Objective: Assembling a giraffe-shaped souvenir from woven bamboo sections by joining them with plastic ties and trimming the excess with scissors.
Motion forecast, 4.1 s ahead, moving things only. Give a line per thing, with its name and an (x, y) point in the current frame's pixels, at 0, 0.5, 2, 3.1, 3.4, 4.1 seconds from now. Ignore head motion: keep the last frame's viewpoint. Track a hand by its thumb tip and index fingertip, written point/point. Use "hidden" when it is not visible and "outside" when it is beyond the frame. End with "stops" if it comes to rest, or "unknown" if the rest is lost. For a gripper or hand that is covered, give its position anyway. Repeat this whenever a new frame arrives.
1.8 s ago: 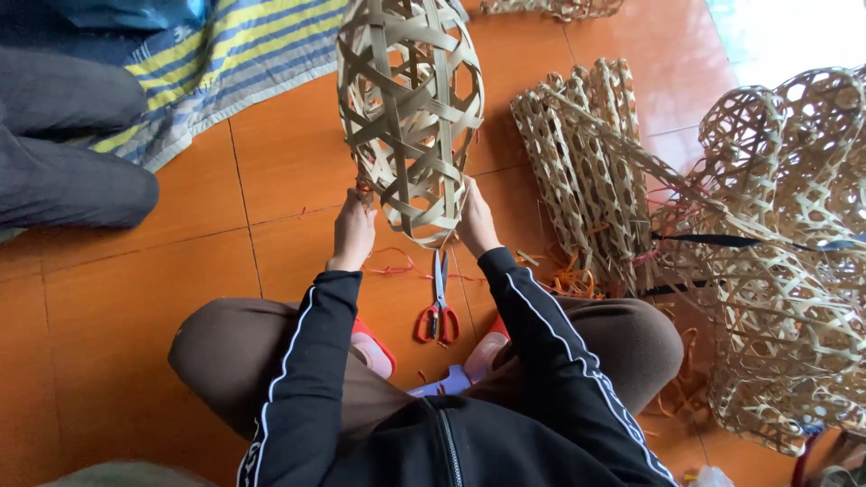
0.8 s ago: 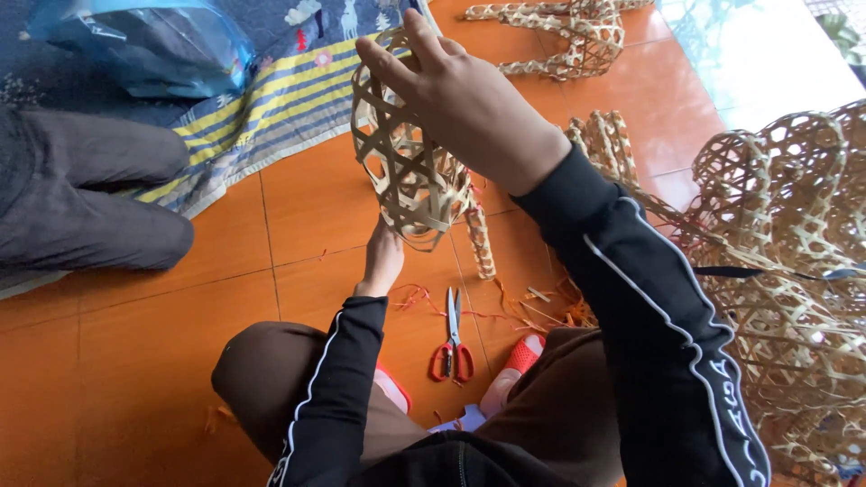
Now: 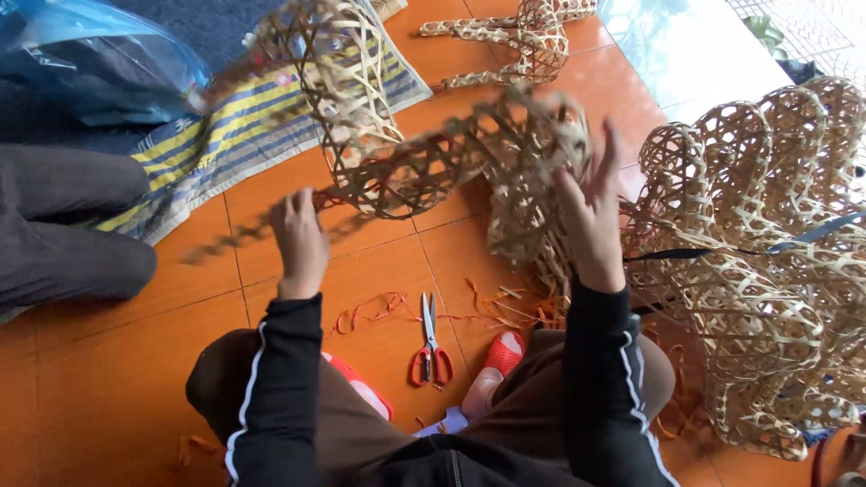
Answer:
four-legged woven bamboo giraffe: (392, 156) (378, 174) hidden hidden (651, 38) (651, 38)
woven bamboo leg tube: (606, 208) (606, 208) (606, 208) (583, 183) (561, 208) (567, 229)
left hand: (320, 207)/(321, 193) (337, 203)/(345, 187) (497, 321)/(489, 312) (539, 400)/(546, 397) (550, 404)/(554, 400) (563, 419)/(569, 416)
right hand: (538, 177)/(591, 120) (491, 274)/(485, 275) (534, 349)/(536, 328) (601, 235)/(606, 220) (568, 248)/(584, 240) (639, 317)/(647, 307)

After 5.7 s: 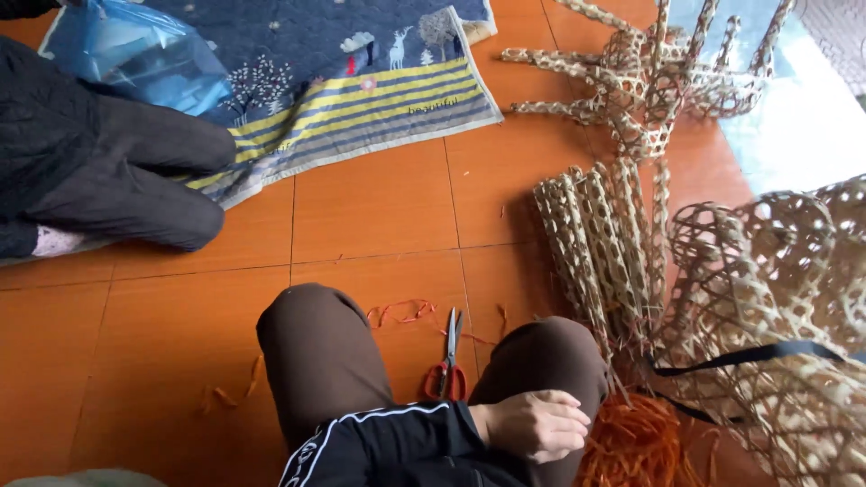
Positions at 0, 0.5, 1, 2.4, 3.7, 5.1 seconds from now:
two-legged woven bamboo giraffe body: hidden hidden hidden (468, 175) (449, 186) (463, 189)
two-legged woven bamboo giraffe body: hidden hidden hidden (327, 251) (335, 285) (339, 281)
strapped stack of woven bamboo bodies: hidden hidden (766, 176) (783, 296) stops
red-handled scissors: (448, 363) (448, 363) (448, 363) (448, 363) (439, 320) (440, 309)
left hand: (572, 443)/(578, 442) (575, 441)/(579, 440) (576, 415)/(585, 416) (422, 240)/(394, 195) (410, 254)/(394, 220) (410, 254)/(399, 232)

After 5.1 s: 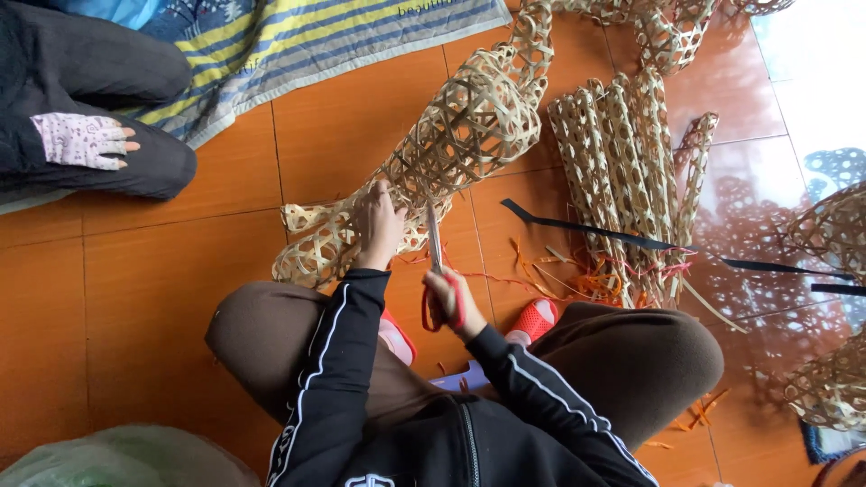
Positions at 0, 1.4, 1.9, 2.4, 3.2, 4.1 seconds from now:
two-legged woven bamboo giraffe body: (460, 135) (456, 140) (469, 147) (421, 135) (432, 123) (511, 209)
two-legged woven bamboo giraffe body: (325, 243) (331, 247) (343, 256) (478, 192) outside outside
red-handled scissors: (437, 271) (480, 321) stops
left hand: (402, 211)/(389, 186) (405, 221)/(389, 192) (410, 230)/(391, 203) (410, 230)/(389, 202) (445, 219)/(427, 211) (424, 235)/(417, 209)
right hand: (430, 274)/(428, 282) (524, 293)/(530, 290) (449, 254)/(464, 248) (460, 241)/(472, 245) outside (590, 230)/(590, 199)

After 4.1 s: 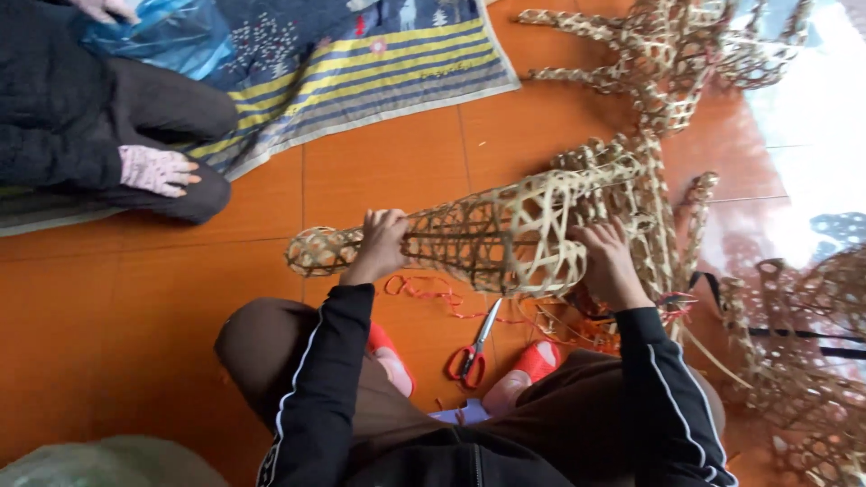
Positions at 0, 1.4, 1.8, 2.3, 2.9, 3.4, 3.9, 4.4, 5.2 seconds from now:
two-legged woven bamboo giraffe body: (494, 237) (507, 163) (518, 161) (518, 150) (494, 167) (486, 164) (500, 176) (442, 213) (459, 212)
left hand: (410, 258)/(405, 232) (467, 267)/(457, 216) (461, 262)/(464, 221) (460, 263)/(464, 217) (452, 264)/(448, 223) (459, 254)/(439, 211) (453, 259)/(460, 252) (329, 186)/(354, 185) (426, 215)/(415, 175)
right hand: (569, 260)/(569, 231) (514, 259)/(519, 242) (530, 264)/(530, 254) (529, 265)/(531, 250) (511, 262)/(516, 244) (509, 254)/(535, 225) (495, 251)/(500, 236) (560, 296)/(561, 276) (547, 264)/(561, 235)

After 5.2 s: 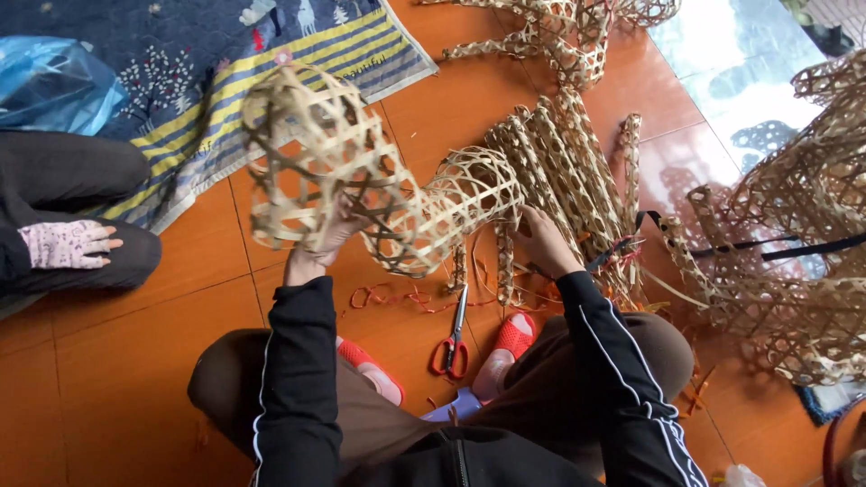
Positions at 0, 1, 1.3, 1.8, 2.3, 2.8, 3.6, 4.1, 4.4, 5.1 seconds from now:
two-legged woven bamboo giraffe body: (413, 210) (412, 171) (416, 170) (386, 174) (353, 159) (395, 168) (486, 115) (458, 129) (448, 117) (350, 200)
left hand: (380, 221)/(359, 183) (366, 195)/(379, 164) (368, 197)/(366, 163) (350, 195)/(317, 162) (364, 221)/(318, 202) (345, 245)/(280, 187) (385, 269)/(373, 251) (372, 269)/(359, 257) (388, 274)/(361, 240) (335, 264)/(287, 228)
right hand: (510, 239)/(517, 209) (463, 231)/(429, 218) (461, 217)/(410, 227) (417, 205)/(368, 214) (349, 280)/(332, 248) (460, 202)/(482, 176) (475, 203)/(465, 216) (470, 199)/(471, 219) (466, 200)/(464, 204) (443, 207)/(466, 179)

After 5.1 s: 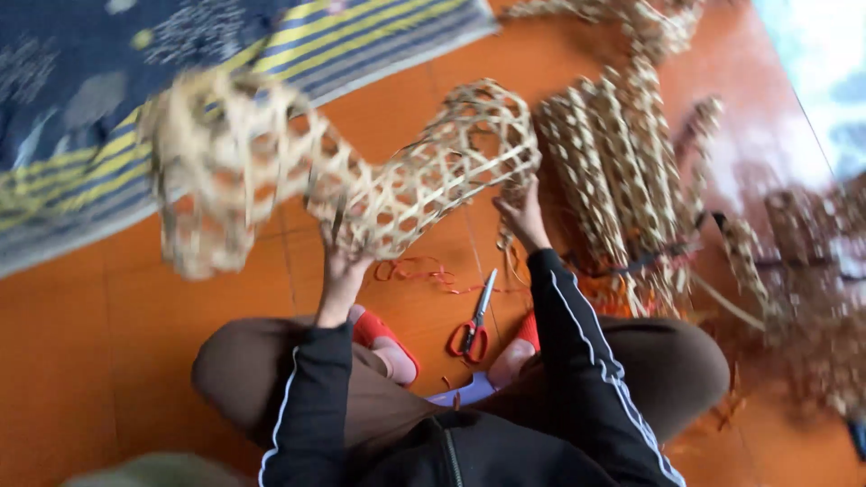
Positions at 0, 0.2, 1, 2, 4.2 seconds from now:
two-legged woven bamboo giraffe body: (399, 183) (416, 198) (437, 201) (437, 193) (427, 172)
bundle of woven bamboo tubes: (616, 176) (616, 176) (616, 176) (630, 206) (669, 211)
left hand: (379, 248)/(335, 206) (389, 258)/(360, 226) (407, 253)/(385, 219) (413, 240)/(385, 208) (478, 255)/(482, 221)
right hand: (492, 199)/(522, 172) (492, 184)/(526, 150) (621, 265)/(624, 264) (654, 226)/(655, 236) (534, 235)/(507, 243)

